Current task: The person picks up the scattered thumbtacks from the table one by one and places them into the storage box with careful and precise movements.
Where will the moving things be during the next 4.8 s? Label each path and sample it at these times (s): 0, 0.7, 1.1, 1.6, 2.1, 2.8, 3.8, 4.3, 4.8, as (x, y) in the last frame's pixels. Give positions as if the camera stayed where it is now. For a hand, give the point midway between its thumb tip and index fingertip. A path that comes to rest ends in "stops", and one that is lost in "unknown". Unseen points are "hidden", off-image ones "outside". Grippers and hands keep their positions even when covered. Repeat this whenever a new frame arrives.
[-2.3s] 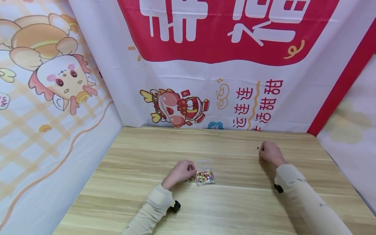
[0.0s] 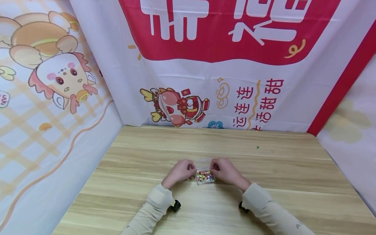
green thumbtack: (258, 148) (258, 148) (258, 148) (258, 148) hidden hidden (225, 165) (213, 169) hidden
right hand: (208, 171) (224, 163) (244, 153) (254, 149) (255, 149) (251, 151) (223, 163) (211, 171) (204, 170)

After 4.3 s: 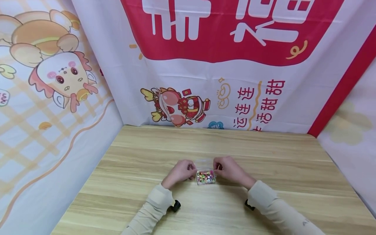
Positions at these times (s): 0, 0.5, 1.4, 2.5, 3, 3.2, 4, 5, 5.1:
right hand: (211, 171) (205, 170) (238, 158) (272, 153) (270, 154) (271, 155) (272, 158) (256, 159) (252, 160)

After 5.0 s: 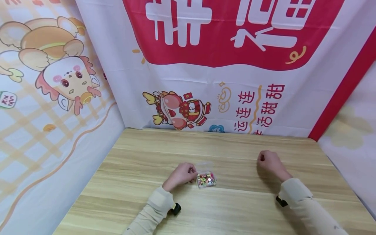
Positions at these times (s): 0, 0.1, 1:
small pale thumbtack: (257, 162) (254, 162) (219, 172)
right hand: (257, 162) (252, 163) (217, 172)

